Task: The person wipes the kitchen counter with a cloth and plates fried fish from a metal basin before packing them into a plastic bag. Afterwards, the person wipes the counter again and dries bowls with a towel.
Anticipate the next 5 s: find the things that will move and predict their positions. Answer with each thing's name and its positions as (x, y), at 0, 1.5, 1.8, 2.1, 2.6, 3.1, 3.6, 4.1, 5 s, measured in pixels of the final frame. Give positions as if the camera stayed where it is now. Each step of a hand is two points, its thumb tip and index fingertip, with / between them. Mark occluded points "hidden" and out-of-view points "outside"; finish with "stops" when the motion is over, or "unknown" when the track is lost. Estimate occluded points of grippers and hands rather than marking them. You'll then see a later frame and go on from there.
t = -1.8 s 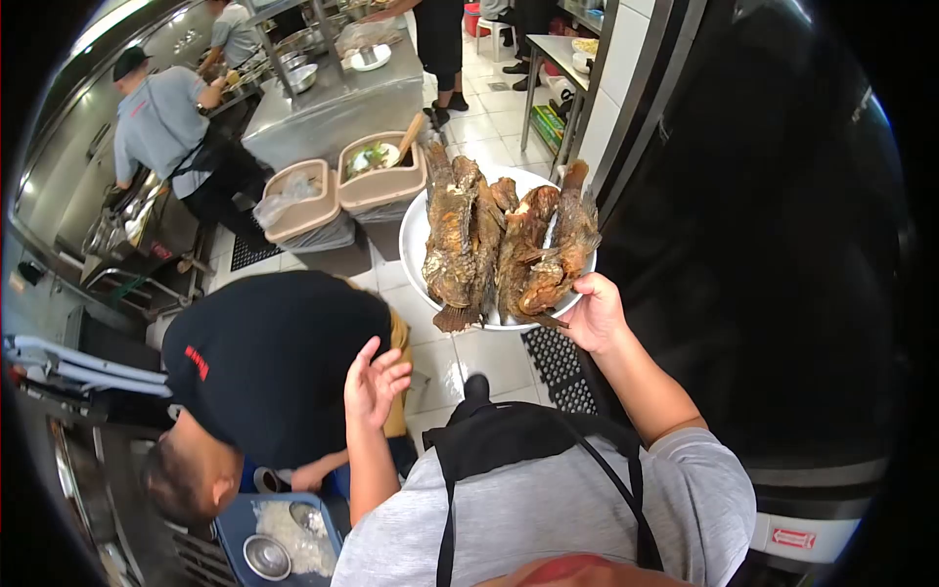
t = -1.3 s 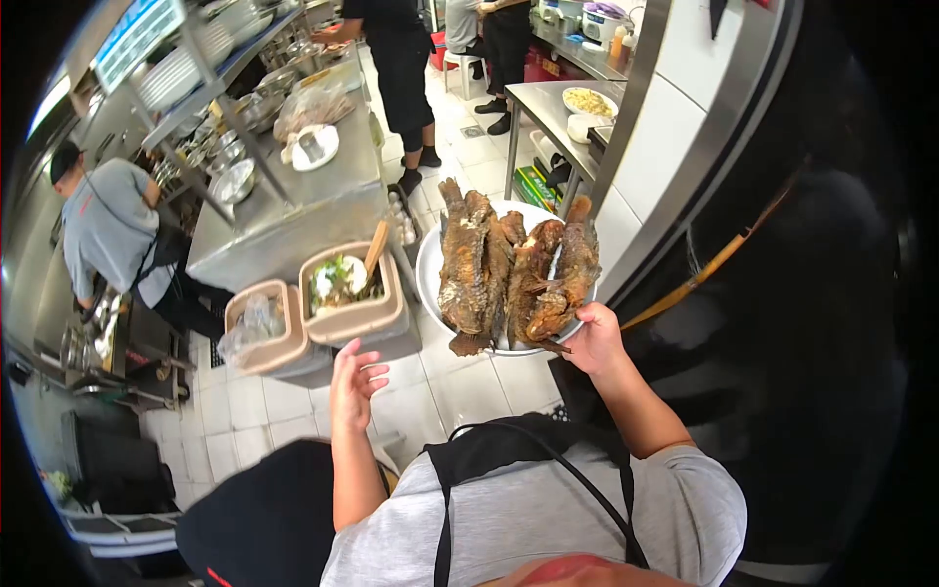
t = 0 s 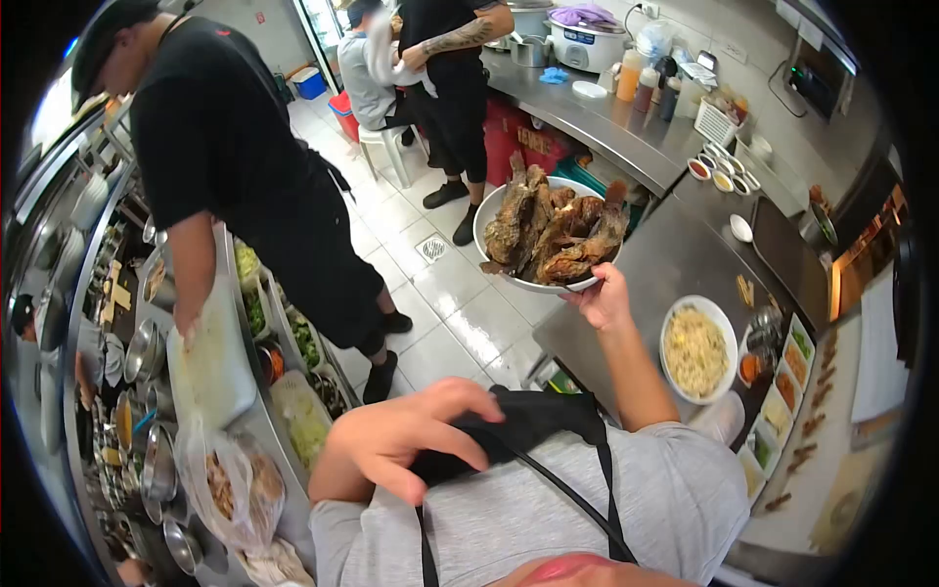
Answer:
round dish of fried fish: (549, 233) (471, 60) (462, 60) stops
clear plastic bag: hidden hidden hidden hidden (364, 8) (364, 8) (364, 8) (364, 8) (338, 8)
left hand: (411, 508)/(473, 460) (419, 21)/(435, 32) (393, 23)/(409, 32) (345, 30)/(357, 35) (287, 64)/(288, 69) (280, 66)/(283, 70) (308, 49)/(311, 52) (358, 25)/(363, 31) (334, 14)/(338, 14)
right hand: (594, 269)/(573, 255) (482, 61)/(477, 64) (473, 62)/(471, 65) (476, 59)/(485, 62) (342, 56)/(338, 61) (303, 64)/(302, 65) (312, 47)/(316, 43) (320, 42)/(326, 39) (303, 61)/(310, 60)

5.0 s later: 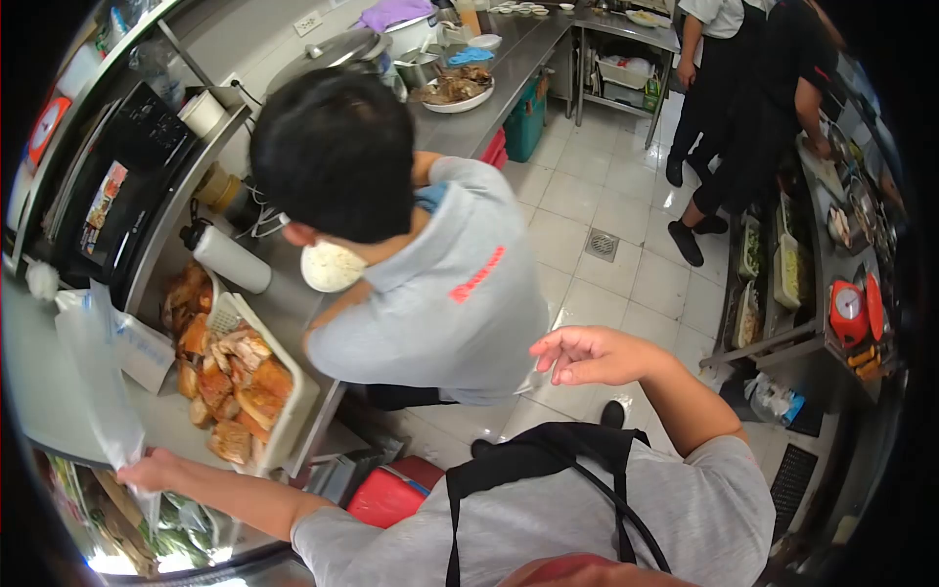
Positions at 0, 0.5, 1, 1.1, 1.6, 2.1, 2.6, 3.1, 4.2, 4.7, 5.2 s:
clear plastic bag: (106, 384) (562, 385) (572, 178) (563, 160) (518, 114) (525, 84) (517, 36) (561, 64) (538, 82) (542, 70) (544, 57)
left hand: (119, 468)/(119, 458) (652, 263)/(630, 247) (616, 107)/(618, 117) (604, 93)/(609, 104) (528, 76)/(535, 84) (521, 72)/(525, 77) (516, 35)/(511, 35) (616, 72)/(602, 84) (576, 124)/(579, 126) (553, 86)/(542, 85) (527, 77)/(527, 80)
right hand: (563, 379)/(536, 353) (738, 232)/(717, 208) (669, 126)/(676, 120) (653, 106)/(659, 101) (510, 56)/(496, 48) (476, 59)/(468, 61) (499, 56)/(495, 62) (525, 73)/(530, 77) (495, 54)/(497, 56) (518, 50)/(519, 56) (479, 79)/(476, 90)

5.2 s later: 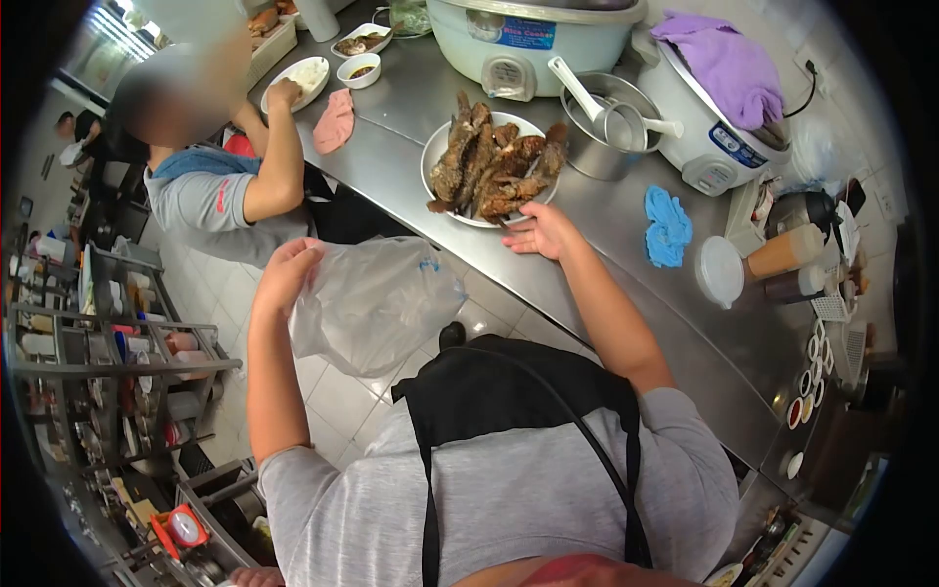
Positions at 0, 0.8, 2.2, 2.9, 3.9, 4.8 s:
round dish of fried fish: (490, 169) (436, 222) (463, 228) (458, 186) (443, 193) (430, 156)
clear plastic bag: (374, 305) (332, 209) (450, 242) (466, 153) (456, 165) (461, 142)
left hand: (319, 250)/(325, 253) (349, 126)/(354, 135) (519, 122)/(505, 87) (615, 201)/(622, 198) (516, 269)/(509, 251) (504, 192)/(508, 176)
right hand: (522, 209)/(517, 209) (498, 267)/(485, 233) (476, 264)/(480, 238) (483, 201)/(483, 193) (488, 258)/(489, 226) (526, 190)/(508, 174)

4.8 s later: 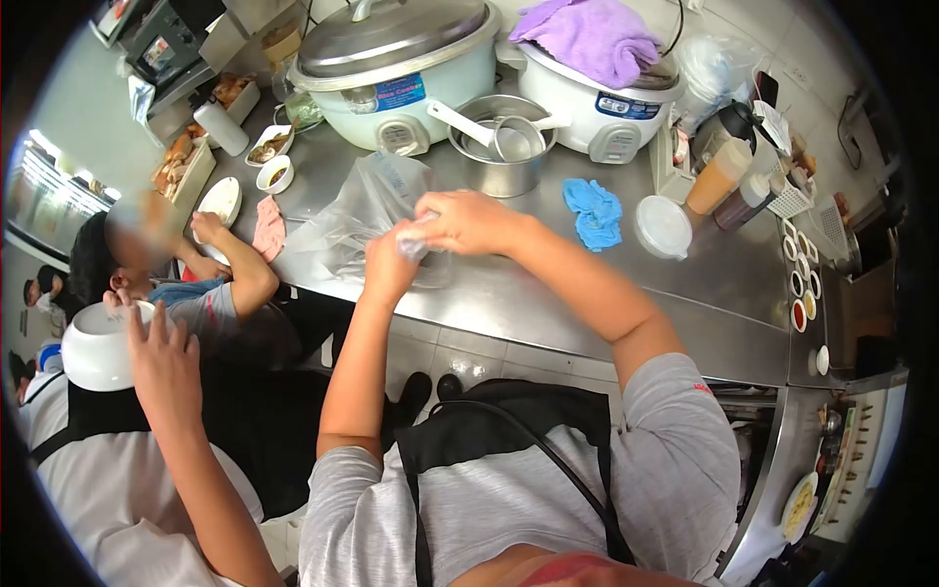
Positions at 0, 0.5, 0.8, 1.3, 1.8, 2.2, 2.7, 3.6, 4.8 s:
clear plastic bag: (364, 220) (360, 213) (365, 210) (376, 218) (377, 213) (379, 212) (385, 214) hidden (446, 224)
blue cloth: (593, 213) (593, 213) (593, 213) (593, 213) (593, 213) (593, 213) (593, 213) (593, 213) (526, 250)
left hand: (419, 247)/(417, 233) (386, 241)/(383, 224) (419, 244)/(413, 236) (406, 282)/(399, 286) (448, 241)/(444, 240) (416, 208)/(434, 225) (437, 228)/(443, 226) (440, 234)/(440, 225) (499, 271)/(499, 251)
right hand: (431, 240)/(410, 234) (406, 243)/(409, 242) (415, 222)/(419, 231) (431, 187)/(443, 179) (451, 248)/(449, 236) (442, 283)/(430, 268) (452, 226)/(447, 230) (454, 218)/(454, 215) (521, 265)/(519, 247)

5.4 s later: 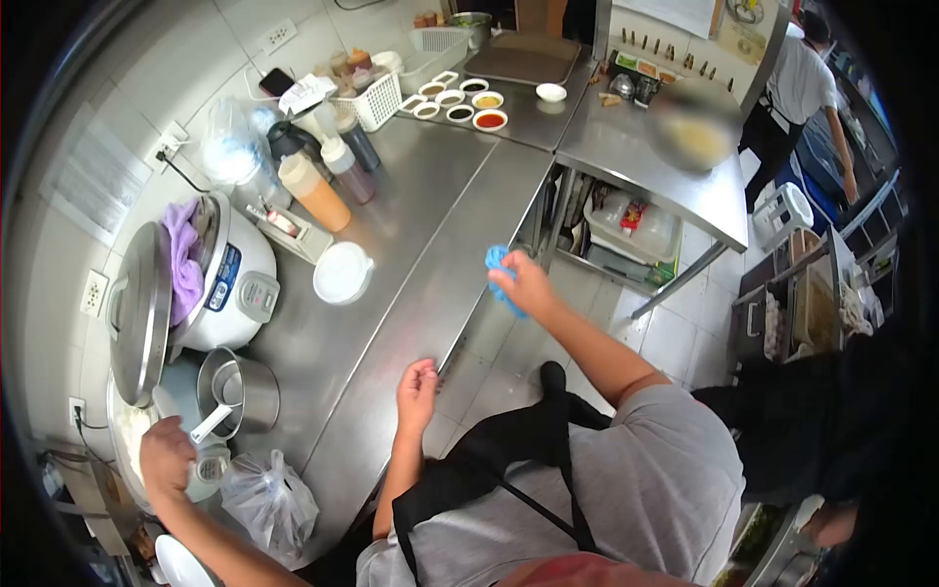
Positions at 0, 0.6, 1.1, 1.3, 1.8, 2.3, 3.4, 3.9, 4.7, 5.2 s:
blue cloth: (505, 279) (595, 216) (645, 161) (632, 149) (640, 140) (745, 207) (686, 147) (697, 152) (672, 183) (647, 161)
white bowl of fried rice: (695, 135) (695, 135) (695, 135) (695, 135) (695, 135) (695, 135) (683, 164) (672, 153) (665, 123) (661, 122)
left hand: (430, 370)/(430, 362) (581, 207)/(578, 211) (620, 143)/(619, 153) (599, 116)/(590, 117) (590, 119)/(587, 118) (631, 117)/(625, 115) (660, 136)/(653, 130) (644, 130)/(631, 124) (670, 141)/(665, 153) (635, 134)/(633, 145)
right hand: (493, 277)/(500, 266) (627, 207)/(617, 196) (684, 133)/(682, 128) (638, 130)/(647, 119) (629, 136)/(631, 124) (750, 192)/(750, 192) (680, 132)/(671, 130) (694, 136)/(691, 136) (680, 161)/(674, 159) (646, 136)/(640, 132)

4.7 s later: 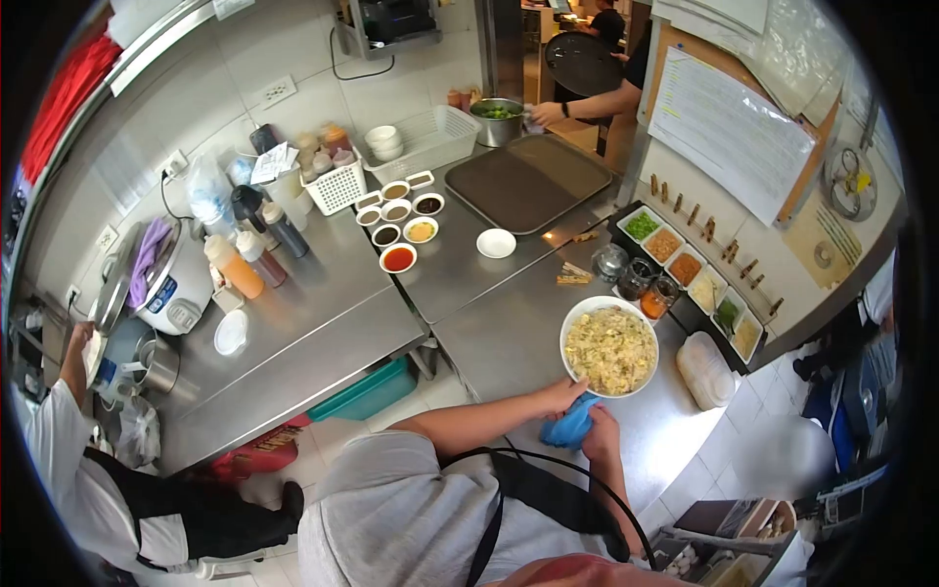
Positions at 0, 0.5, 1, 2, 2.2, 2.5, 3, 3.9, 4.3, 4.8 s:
blue cloth: (569, 424) (539, 389) (530, 365) stops
bunch of wooden clothespins: (574, 279) (574, 279) (566, 279) (628, 249) (691, 231) (705, 223) stops
wooden clothespin: (584, 236) (584, 236) (584, 236) (584, 236) (584, 236) (584, 236) (579, 238) (726, 242) (717, 236) hidden
left hand: (585, 380)/(580, 387) (532, 353)/(529, 361) (472, 295)/(476, 295) (471, 265)/(472, 265) stops
right hand: (590, 408)/(588, 400) (541, 363)/(539, 354) (559, 275)/(561, 266) (633, 236)/(636, 235) (692, 224)/(695, 223) (703, 213)/(705, 216) (591, 234)/(592, 232) (728, 241)/(733, 239) (719, 236)/(722, 235) (572, 264)/(571, 260)

